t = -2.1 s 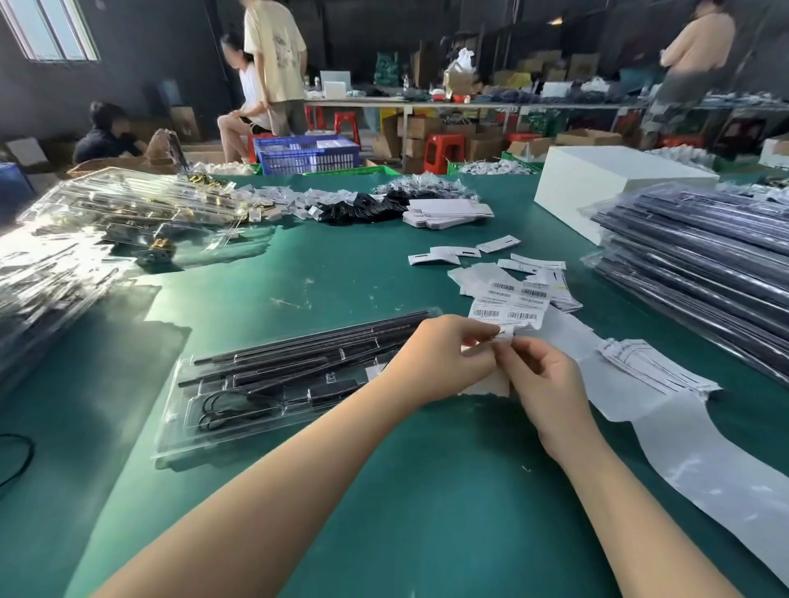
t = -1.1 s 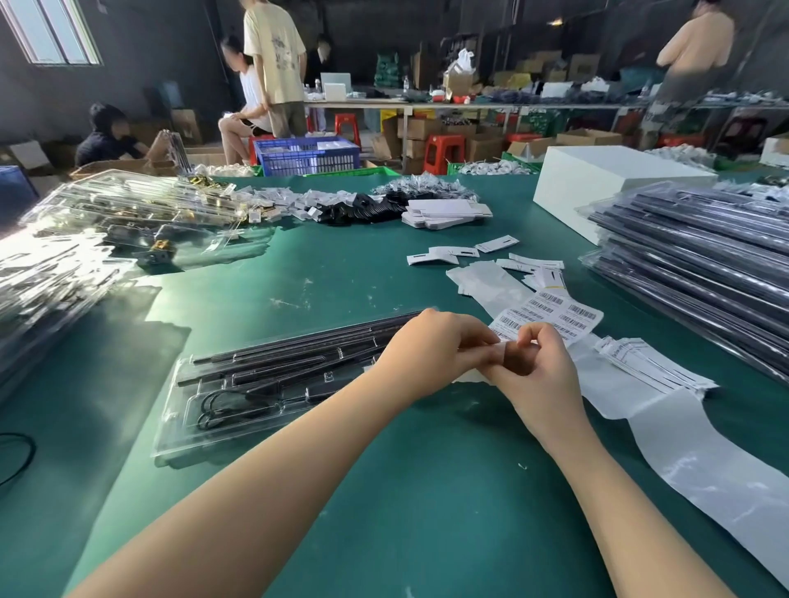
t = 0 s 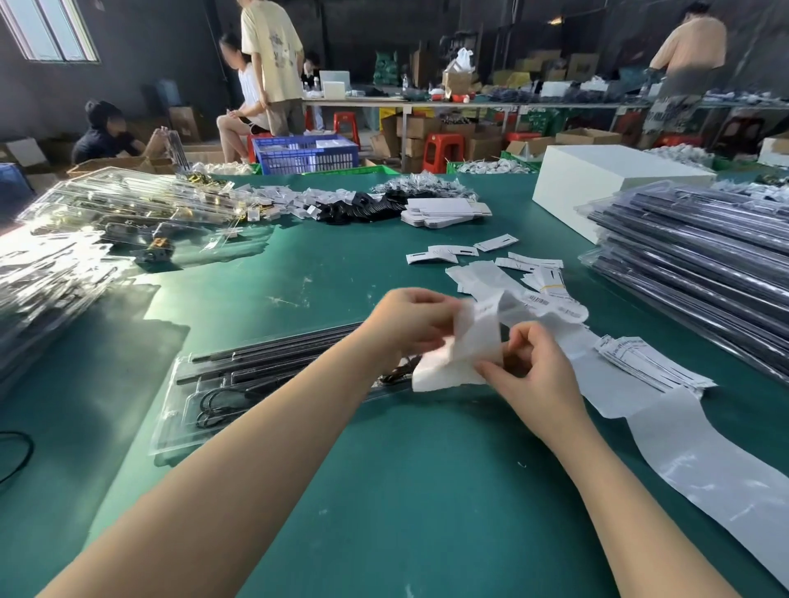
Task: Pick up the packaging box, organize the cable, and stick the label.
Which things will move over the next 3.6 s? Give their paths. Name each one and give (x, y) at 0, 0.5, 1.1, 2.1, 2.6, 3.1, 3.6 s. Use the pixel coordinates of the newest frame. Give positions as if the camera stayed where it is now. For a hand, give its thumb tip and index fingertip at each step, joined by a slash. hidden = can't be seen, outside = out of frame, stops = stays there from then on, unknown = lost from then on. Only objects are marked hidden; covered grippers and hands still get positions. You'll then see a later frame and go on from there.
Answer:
clear blister pack with black rods: (290, 372) (290, 372) (290, 372) (290, 372) (296, 373) (284, 349) (222, 367)
small barcode sticker: (465, 316) (243, 328) (248, 348) (239, 399) (260, 396) (213, 365) hidden
left hand: (463, 308)/(458, 310) (237, 328)/(239, 323) (250, 368)/(245, 352) (239, 391)/(234, 392) (269, 418)/(277, 372) (265, 390)/(235, 341) (258, 368)/(282, 375)
right hand: (477, 366)/(508, 352) (422, 332)/(429, 326) (254, 348)/(254, 363) (251, 403)/(246, 383) (436, 340)/(456, 348) (417, 326)/(408, 334) (354, 396)/(310, 388)

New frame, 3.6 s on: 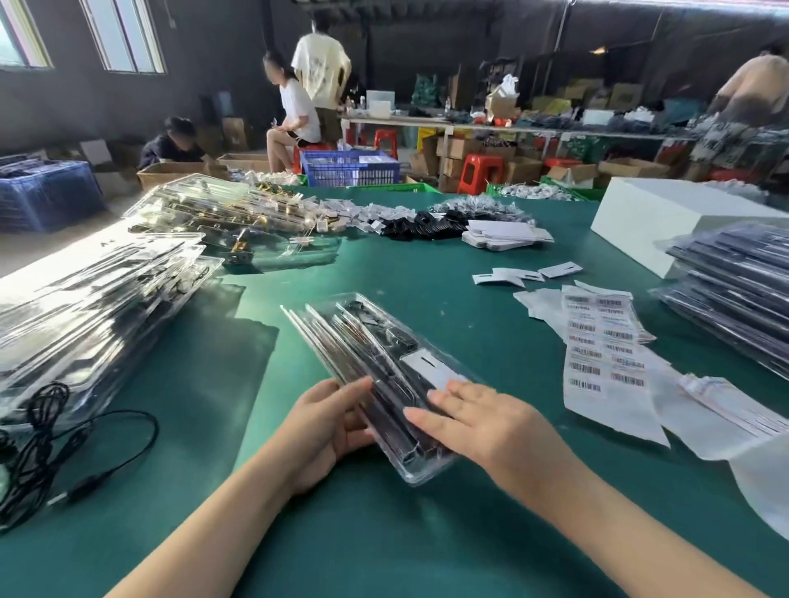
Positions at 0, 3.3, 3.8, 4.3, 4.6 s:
clear blister pack with black rods: hidden hidden (416, 322) (418, 374) (403, 332)
black USB cable: hidden hidden (217, 412) (365, 520) (439, 448)
right hand: (461, 408)/(420, 397) (397, 377)/(405, 365) (450, 332)/(426, 347) (468, 356)/(457, 359) (483, 352)/(398, 388)

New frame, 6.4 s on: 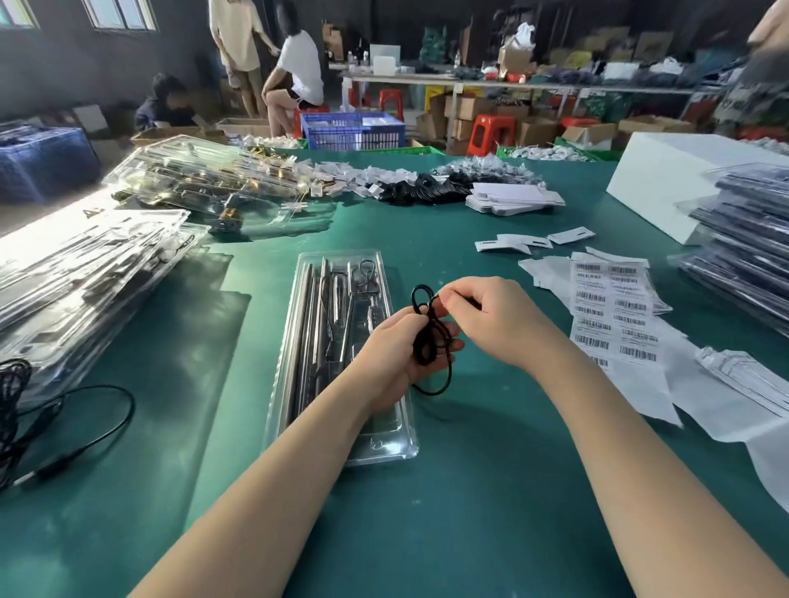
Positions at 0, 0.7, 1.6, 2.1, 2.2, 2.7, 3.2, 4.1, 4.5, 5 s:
black USB cable: (430, 335) (408, 330) (424, 332) (427, 336) (426, 332) (420, 317) (497, 303) (445, 366) (440, 363) (452, 366)
left hand: (428, 318)/(448, 315) (414, 293)/(419, 304) (428, 298)/(439, 312) (423, 290)/(455, 321) (424, 286)/(454, 317) (394, 262)/(435, 316) (425, 349)/(432, 339) (424, 368)/(428, 350) (417, 366)/(452, 314) (430, 353)/(435, 349)
right hand: (445, 295)/(432, 310) (464, 313)/(454, 321) (452, 309)/(440, 306) (419, 322)/(418, 283) (417, 321)/(420, 312) (410, 292)/(409, 324) (511, 277)/(499, 284) (426, 337)/(426, 359) (423, 348)/(421, 359) (428, 350)/(417, 366)

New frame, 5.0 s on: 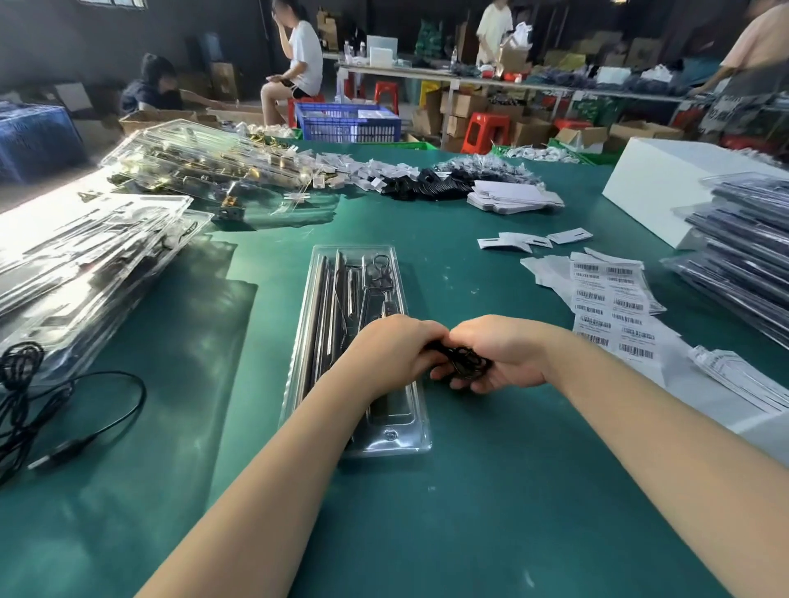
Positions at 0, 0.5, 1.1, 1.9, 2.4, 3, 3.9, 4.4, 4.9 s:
clear blister pack with black rods: (353, 333) (353, 333) (373, 333) (381, 323) (384, 321) (376, 323) (366, 323) (372, 305) (372, 305)
sheet of barcode labels: (614, 323) (614, 323) (614, 323) (614, 323) (614, 323) (614, 323) (615, 328) (590, 322) (590, 322)
black USB cable: (462, 361) (449, 328) (470, 335) (411, 380) (381, 389) (398, 390) (395, 358) (400, 337) (400, 337)
left hand: (442, 348)/(445, 344) (435, 344)/(451, 331) (442, 358)/(423, 322) (385, 381)/(368, 387) (360, 354)/(338, 374) (393, 399)/(391, 359) (405, 415)/(421, 364) (408, 426)/(401, 403) (410, 439)/(408, 406)
right hand: (439, 345)/(428, 360) (431, 354)/(437, 317) (450, 340)/(448, 338) (417, 378)/(409, 358) (413, 363)/(382, 356) (377, 392)/(380, 363) (618, 280)/(616, 264) (629, 296)/(631, 291) (653, 317)/(661, 314)

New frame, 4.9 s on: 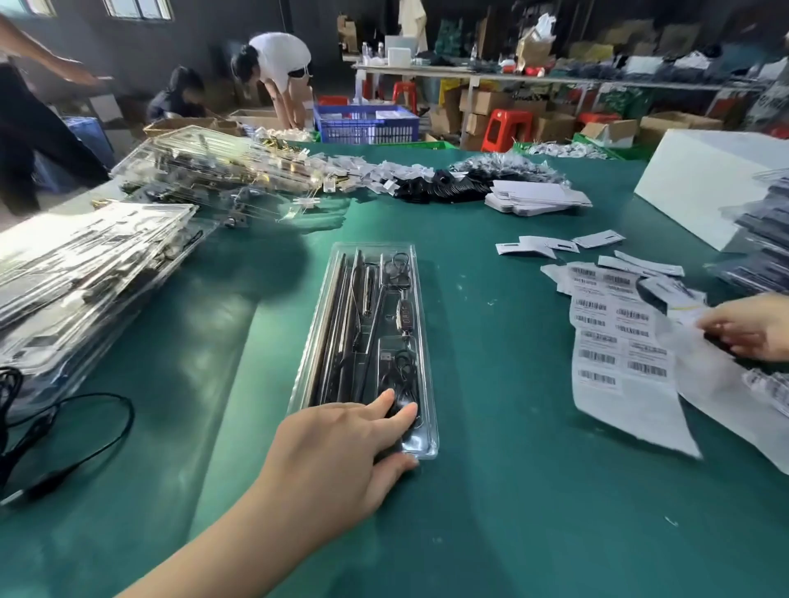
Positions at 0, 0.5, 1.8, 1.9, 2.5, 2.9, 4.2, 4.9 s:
small white card with black mark: hidden (641, 263) (641, 251) (639, 265) (478, 417) (438, 374) (411, 348) (402, 349)
left hand: (415, 477)/(414, 436) (422, 418)/(425, 386) (420, 420)/(402, 416) (417, 414)/(401, 412) (409, 394)/(399, 387) (405, 395)/(394, 400) (420, 429)/(411, 384) (418, 420)/(416, 370)
right hand: (698, 330)/(707, 328) (654, 281)/(658, 254) (661, 247)/(664, 250) (689, 275)/(675, 276) (471, 409)/(463, 401) (432, 369)/(425, 361) (410, 358)/(441, 366) (422, 367)/(408, 333)

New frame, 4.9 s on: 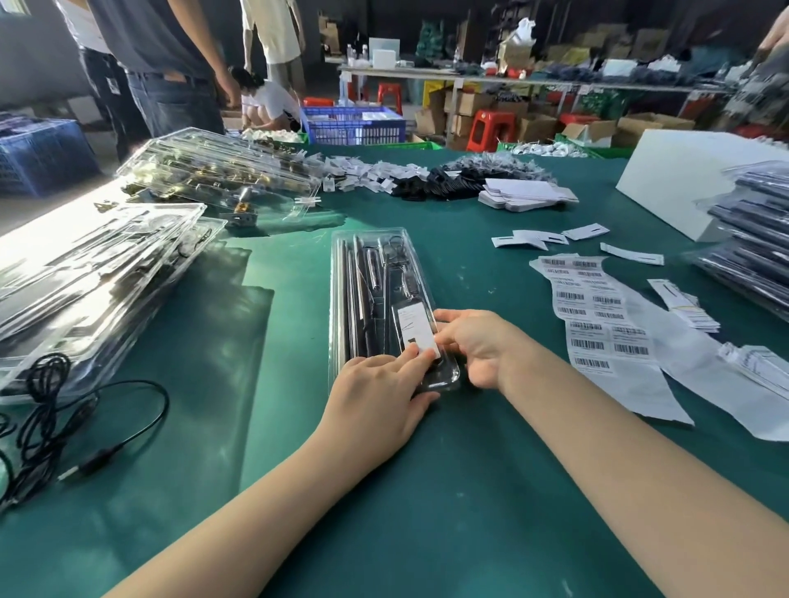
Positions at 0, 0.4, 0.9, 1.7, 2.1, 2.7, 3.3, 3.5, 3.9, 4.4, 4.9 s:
clear blister pack with black rods: (385, 306) (381, 305) (383, 308) (387, 310) (390, 307) (389, 312) (386, 313) (399, 309) (367, 280) (381, 365) (437, 346)
sheet of barcode labels: (598, 324) (598, 324) (598, 324) (598, 324) (598, 324) (598, 324) (598, 324) (598, 324) (598, 324) (598, 314) (652, 317)
black USB cable: (429, 345) hidden hidden hidden hidden hidden hidden hidden hidden (483, 366) (533, 348)
small white card with black mark: (417, 330) (413, 331) (417, 338) (423, 344) (425, 342) (435, 342) (433, 342) (444, 337) hidden hidden hidden
left hand: (435, 393)/(430, 349) (434, 403)/(427, 372) (433, 382)/(406, 396) (407, 408)/(430, 401) (423, 394)/(448, 386) (455, 398)/(467, 388) (440, 429)/(451, 418) (465, 414)/(471, 399) (440, 381)/(452, 325) (440, 390)/(448, 347) (492, 359)/(497, 330)
right hand: (434, 348)/(419, 318) (437, 349)/(425, 325) (435, 397)/(432, 380) (439, 393)/(442, 395) (442, 405)/(432, 400) (460, 392)/(466, 381) (448, 372)/(461, 370) (444, 325)/(442, 333) (491, 267)/(443, 253) (574, 352)/(641, 329) (642, 323)/(649, 318)

